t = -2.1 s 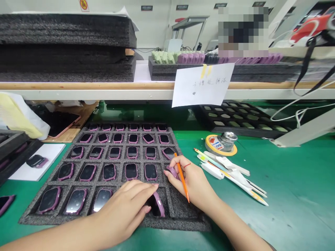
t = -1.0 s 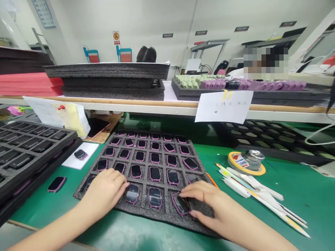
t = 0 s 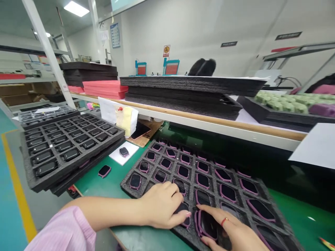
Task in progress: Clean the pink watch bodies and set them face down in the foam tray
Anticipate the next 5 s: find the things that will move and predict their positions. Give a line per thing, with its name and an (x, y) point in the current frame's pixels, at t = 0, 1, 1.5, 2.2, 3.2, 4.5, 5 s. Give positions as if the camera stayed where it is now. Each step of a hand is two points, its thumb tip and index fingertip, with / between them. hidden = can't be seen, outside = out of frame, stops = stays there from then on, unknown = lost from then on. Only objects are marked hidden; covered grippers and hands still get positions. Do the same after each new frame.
stack of pink watch bodies: (202, 223) (221, 219) (229, 243) (230, 244) (232, 249) (223, 245) (219, 246)
left hand: (189, 217)/(180, 203) (218, 195)/(213, 210) (219, 212)/(239, 241) outside/(237, 245) outside/(235, 247) outside/(224, 233) outside/(233, 244)
right hand: (211, 228)/(199, 207) (226, 228)/(232, 206) (206, 243)/(215, 205) outside/(221, 201) outside/(226, 208) (204, 243)/(225, 202) outside/(232, 202)

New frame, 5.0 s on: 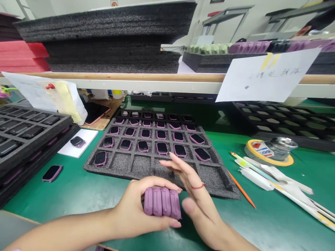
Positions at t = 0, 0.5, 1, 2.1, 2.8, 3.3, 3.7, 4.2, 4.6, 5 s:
stack of pink watch bodies: (162, 203) (164, 205) (166, 212) (166, 196) (165, 195) (165, 195) (165, 195) (163, 192) (167, 196) (166, 197)
left hand: (183, 230)/(177, 191) (176, 221)/(173, 191) (181, 232)/(184, 195) (174, 214)/(170, 185) (176, 211)/(169, 186) (174, 209)/(169, 185) (174, 211)/(168, 186) (182, 201)/(167, 184) (157, 174)/(167, 179) (175, 214)/(165, 180)
right hand: (185, 202)/(174, 156) (170, 213)/(160, 181) (156, 234)/(158, 162) (155, 207)/(162, 164) (158, 202)/(167, 154) (157, 202)/(164, 153) (158, 202)/(165, 154) (156, 201)/(168, 155) (152, 206)/(168, 153) (154, 205)/(165, 155)

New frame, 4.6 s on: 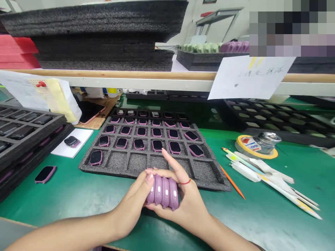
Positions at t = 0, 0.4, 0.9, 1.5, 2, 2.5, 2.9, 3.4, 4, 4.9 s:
stack of pink watch bodies: (162, 192) (162, 193) (162, 192) (162, 193) (163, 196) (166, 198) (167, 201) (167, 200) (162, 203) (158, 208)
left hand: (152, 171)/(163, 176) (171, 209)/(160, 176) (170, 207)/(160, 177) (172, 207)/(163, 176) (178, 228)/(166, 180) (162, 195)/(167, 176) (164, 200)/(168, 171) (160, 187)/(168, 175) (171, 214)/(167, 184) (170, 221)/(170, 193)
right hand: (148, 202)/(163, 149) (150, 201)/(160, 152) (148, 202)/(160, 153) (150, 202)/(162, 152) (149, 208)/(156, 167) (155, 207)/(163, 164) (155, 207)/(166, 162) (154, 208)/(166, 161) (152, 207)/(165, 165) (176, 174)/(165, 154)

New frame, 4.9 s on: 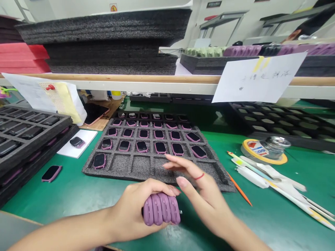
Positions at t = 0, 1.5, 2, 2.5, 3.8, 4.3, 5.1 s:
stack of pink watch bodies: (161, 210) (163, 203) (166, 206) (169, 208) (167, 205) stops
orange stick: (240, 189) (320, 144) (271, 183) (201, 238) (198, 233) (230, 240) (209, 238)
left hand: (173, 224)/(173, 195) (168, 212)/(173, 196) (173, 213)/(176, 197) stops
right hand: (180, 176)/(168, 156) (288, 132)/(280, 141) unknown

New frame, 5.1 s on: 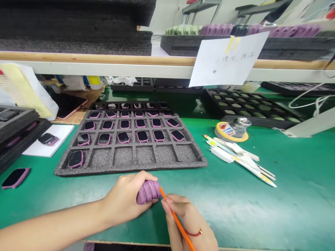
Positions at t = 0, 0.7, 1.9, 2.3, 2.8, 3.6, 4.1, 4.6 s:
stack of pink watch bodies: (149, 192) (148, 191) (146, 204) (156, 211) (157, 211) (156, 210) (154, 207) (152, 211)
orange stick: (177, 220) (187, 226) (236, 177) stops
white and yellow toothbrush: (241, 163) (241, 163) (243, 157) (230, 194) (232, 202) (222, 197) (248, 182) (222, 213)
left hand: (153, 198)/(156, 183) (153, 198)/(156, 182) (154, 216)/(155, 191) (158, 221)/(169, 199) (158, 222)/(168, 202) (161, 224)/(167, 202) (163, 222)/(166, 197) (161, 227)/(169, 200)
right hand: (169, 208)/(166, 211) (169, 205)/(167, 211) (238, 156)/(234, 160) (223, 183)/(227, 200) (210, 184)/(216, 201) (195, 184)/(204, 200) (227, 176)/(222, 183) (210, 199)/(207, 203)

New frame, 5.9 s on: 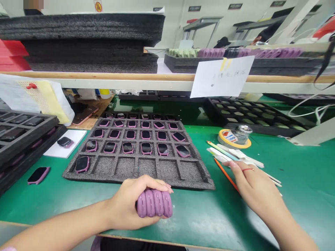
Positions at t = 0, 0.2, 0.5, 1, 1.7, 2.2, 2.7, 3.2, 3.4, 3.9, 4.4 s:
stack of pink watch bodies: (154, 204) (154, 203) (154, 204) (154, 203) (154, 202) (150, 197) (149, 194) (150, 194) (150, 194) (150, 196) (151, 192)
white and yellow toothbrush: (242, 172) (239, 172) (232, 176) stops
left hand: (161, 218)/(166, 192) (162, 218)/(165, 190) (163, 222)/(165, 191) (164, 219)/(166, 190) (164, 219)/(165, 189) (161, 210)/(160, 184) (159, 208)/(159, 183) (158, 206)/(159, 183) (160, 206)/(159, 183) (160, 206)/(160, 183) (160, 210)/(163, 177)
right hand: (230, 163)/(224, 166) (229, 163)/(226, 166) (217, 170)/(219, 164) (194, 159)/(191, 151) (160, 152)/(156, 150) (159, 153)/(154, 153) (158, 151)/(152, 153) (160, 155)/(145, 161) (158, 164)/(141, 164) (158, 168)/(138, 165) (138, 208)/(141, 157)

